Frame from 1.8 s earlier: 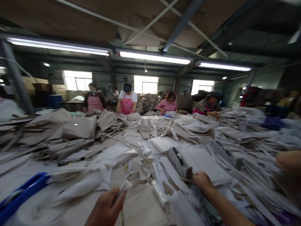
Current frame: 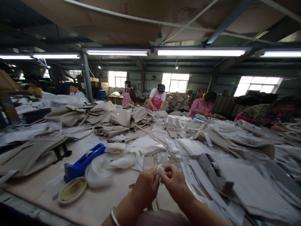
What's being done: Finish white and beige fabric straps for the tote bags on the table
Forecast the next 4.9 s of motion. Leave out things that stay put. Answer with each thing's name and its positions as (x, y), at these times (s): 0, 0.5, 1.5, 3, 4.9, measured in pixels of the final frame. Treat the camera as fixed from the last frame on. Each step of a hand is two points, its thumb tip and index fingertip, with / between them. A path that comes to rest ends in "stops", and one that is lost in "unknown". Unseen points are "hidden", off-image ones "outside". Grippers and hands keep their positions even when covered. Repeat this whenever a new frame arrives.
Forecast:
beige tote bag: (158, 220) (156, 216) hidden (158, 225) (182, 199)
white foam-wrapped strap: (159, 171) (157, 170) hidden (163, 177) (163, 174)

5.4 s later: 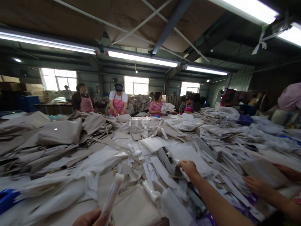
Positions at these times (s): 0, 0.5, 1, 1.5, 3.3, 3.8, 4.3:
white foam-wrapped strap: (109, 197) (106, 199) (104, 193) (106, 195) hidden (104, 207) (111, 196)
right hand: (176, 163)/(178, 166) (178, 173)/(180, 178) (90, 218)/outside (96, 212)/(102, 224) unknown

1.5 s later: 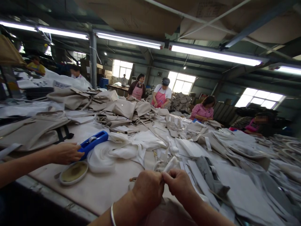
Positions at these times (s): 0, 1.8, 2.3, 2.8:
beige tote bag: (162, 213) hidden hidden (176, 209)
white foam-wrapped strap: (170, 166) hidden (177, 174) (176, 169)

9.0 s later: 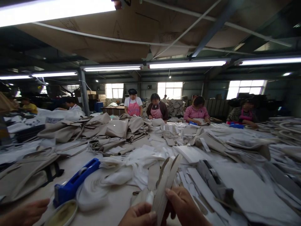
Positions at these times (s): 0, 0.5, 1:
long beige strap: (165, 185) (161, 184) (164, 198)
right hand: (164, 188)/(162, 213) (158, 197)/(149, 204) (174, 156)/(170, 156)

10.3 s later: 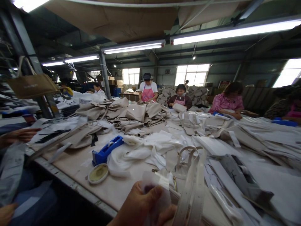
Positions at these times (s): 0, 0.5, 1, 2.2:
beige tote bag: hidden hidden (174, 210) (175, 221)
long beige strap: hidden hidden (214, 185) (187, 182)
translucent white wrapping sheet: (158, 191) (154, 194) (152, 204) (157, 203)
left hand: (164, 187)/(163, 198) (158, 180)/(156, 189) (158, 191)/(153, 201) (167, 201)/(167, 215)

